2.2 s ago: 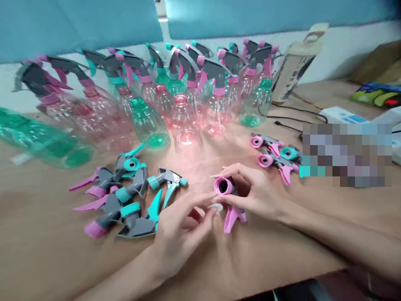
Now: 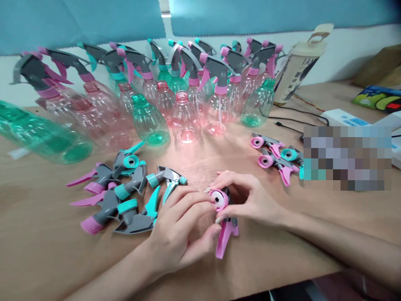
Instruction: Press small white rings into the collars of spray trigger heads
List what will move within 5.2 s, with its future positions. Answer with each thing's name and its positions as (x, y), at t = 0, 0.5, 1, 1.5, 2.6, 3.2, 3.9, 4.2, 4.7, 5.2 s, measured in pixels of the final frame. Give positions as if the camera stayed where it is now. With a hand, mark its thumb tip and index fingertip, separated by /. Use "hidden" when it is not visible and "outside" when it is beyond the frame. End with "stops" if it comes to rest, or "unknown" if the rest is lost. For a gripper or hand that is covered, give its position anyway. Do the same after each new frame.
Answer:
pink and grey spray trigger head: (226, 214) (228, 216) (230, 218) (230, 220) (229, 219) (261, 201) (268, 145) (270, 151) (285, 136) (269, 142)
small white ring: (217, 199) (218, 202) (220, 206) (219, 207) (217, 208) (256, 191) hidden hidden hidden hidden
left hand: (214, 223)/(219, 211) (224, 235)/(223, 216) (227, 238)/(224, 222) (222, 239)/(226, 218) (214, 218)/(215, 210) (215, 222)/(220, 219) (221, 207)/(223, 207) (219, 203)/(221, 201) (213, 199)/(216, 198) (214, 199)/(216, 197)
right hand: (217, 220)/(213, 197) (216, 226)/(211, 201) (216, 231)/(213, 204) (217, 232)/(212, 204) (218, 228)/(210, 205) (252, 201)/(251, 191) (280, 137)/(284, 134) (264, 168)/(259, 144) (281, 134)/(283, 134) (264, 165)/(262, 142)

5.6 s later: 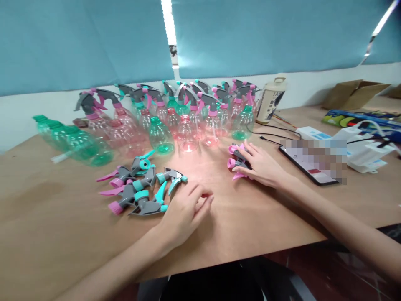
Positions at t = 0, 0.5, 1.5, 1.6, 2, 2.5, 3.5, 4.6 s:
teal and grey spray trigger head: (147, 206) (149, 211) (158, 218) (160, 218) (200, 196) (201, 190) (200, 183) (205, 183)
small white ring: hidden hidden (141, 223) (143, 223) (167, 208) (192, 192) (201, 187) (203, 186)
left hand: (209, 199)/(211, 200) (140, 222)/(142, 213) (151, 226)/(141, 221) (154, 226)/(144, 208) (201, 195)/(201, 199) (204, 195)/(202, 188) (200, 193)/(192, 187) (196, 191)/(203, 186)
right hand: (234, 169)/(236, 147) (174, 210)/(166, 191) (188, 191)/(185, 180) (203, 182)/(202, 167) (224, 170)/(227, 162) (226, 172)/(228, 162) (202, 192)/(199, 180) (204, 190)/(201, 182)

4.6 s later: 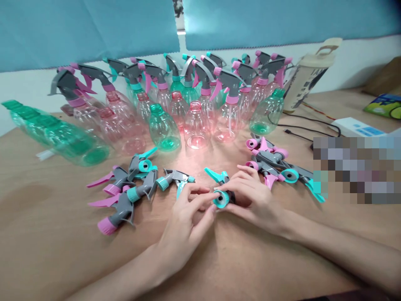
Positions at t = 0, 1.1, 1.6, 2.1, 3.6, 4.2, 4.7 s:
teal and grey spray trigger head: (223, 193) (223, 198) (223, 196) (224, 199) (224, 198) (222, 205) (227, 200)
small white ring: (221, 198) (218, 206) (219, 204) (218, 201) (224, 204) (223, 211) (226, 205)
left hand: (213, 207)/(222, 199) (211, 207)/(216, 208) (209, 208)/(214, 212) (208, 207)/(209, 216) (216, 222)/(223, 210) (218, 223)/(231, 216) (219, 219)/(220, 205)
right hand: (222, 204)/(218, 193) (219, 211)/(215, 200) (222, 209)/(219, 196) (222, 217)/(221, 199) (225, 214)/(225, 198) (225, 218)/(223, 204) (226, 211)/(224, 198)

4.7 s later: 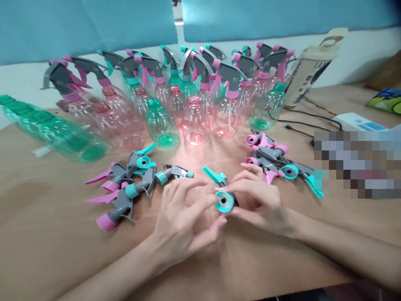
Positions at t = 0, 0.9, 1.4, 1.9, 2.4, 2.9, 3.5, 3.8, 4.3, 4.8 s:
teal and grey spray trigger head: (226, 196) (223, 191) (265, 151) (261, 150) (266, 152) stops
small white ring: (224, 201) (222, 198) (256, 155) hidden hidden hidden hidden hidden hidden hidden
teal and grey spray trigger head: (175, 172) (175, 172) (175, 172) (175, 172) (203, 201) (219, 202) (218, 208) (219, 209) (226, 214) (226, 215)
small white ring: hidden hidden hidden hidden (188, 204) (208, 201) (208, 202) (210, 203) (210, 208) (211, 209)
left hand: (217, 215)/(219, 201) (213, 209)/(221, 201) (193, 216)/(202, 213) (163, 187)/(162, 175) (192, 212)/(185, 198) (203, 212)/(207, 204) (198, 210)/(209, 201) (201, 213)/(209, 202) (200, 218)/(213, 207) (206, 225)/(216, 210)
right hand: (225, 207)/(223, 194) (223, 207)/(222, 192) (256, 166)/(259, 152) (245, 175)/(243, 160) (198, 217)/(191, 196) (210, 215)/(199, 191) (209, 220)/(202, 200) (209, 220)/(204, 201) (209, 223)/(209, 207) (212, 229)/(206, 206)

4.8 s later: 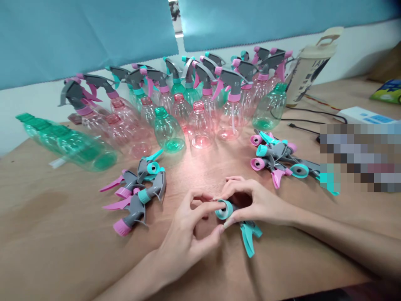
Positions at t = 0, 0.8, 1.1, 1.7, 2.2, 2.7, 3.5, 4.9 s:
small white ring: (222, 210) (222, 213) (222, 214) (221, 216) (220, 217) (215, 215) (211, 202) (221, 206)
left hand: (219, 225)/(228, 210) (213, 212)/(224, 214) (213, 213)/(223, 215) (213, 212)/(219, 218) (212, 212)/(216, 219) (203, 210)/(212, 217) (201, 209)/(212, 206) (217, 233)/(223, 219)
right hand: (226, 229)/(217, 207) (226, 234)/(213, 208) (226, 234)/(214, 211) (225, 239)/(214, 213) (224, 238)/(214, 214) (225, 224)/(216, 204) (223, 224)/(216, 205) (224, 228)/(216, 206)

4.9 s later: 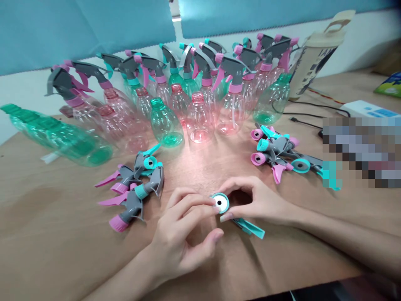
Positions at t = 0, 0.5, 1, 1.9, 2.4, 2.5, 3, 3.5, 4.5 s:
teal and grey spray trigger head: (231, 211) (230, 213) (231, 214) (230, 216) (230, 212) (230, 216) (230, 214) (247, 201) (284, 142)
small white ring: (220, 202) (219, 205) (221, 207) (219, 210) (220, 205) (221, 210) (220, 206) (233, 192) (273, 139)
left hand: (216, 229)/(222, 215) (223, 233)/(223, 217) (230, 239)/(227, 221) (226, 229)/(224, 210) (219, 220)/(219, 204) (224, 229)/(224, 211) (220, 223)/(221, 204) (209, 213)/(216, 208) (240, 194)/(240, 192)
right hand: (223, 224)/(215, 201) (222, 226)/(214, 205) (222, 226)/(214, 208) (223, 225)/(214, 207) (223, 223)/(214, 204) (224, 227)/(214, 207) (223, 222)/(214, 205) (238, 206)/(227, 187) (267, 151)/(263, 126)

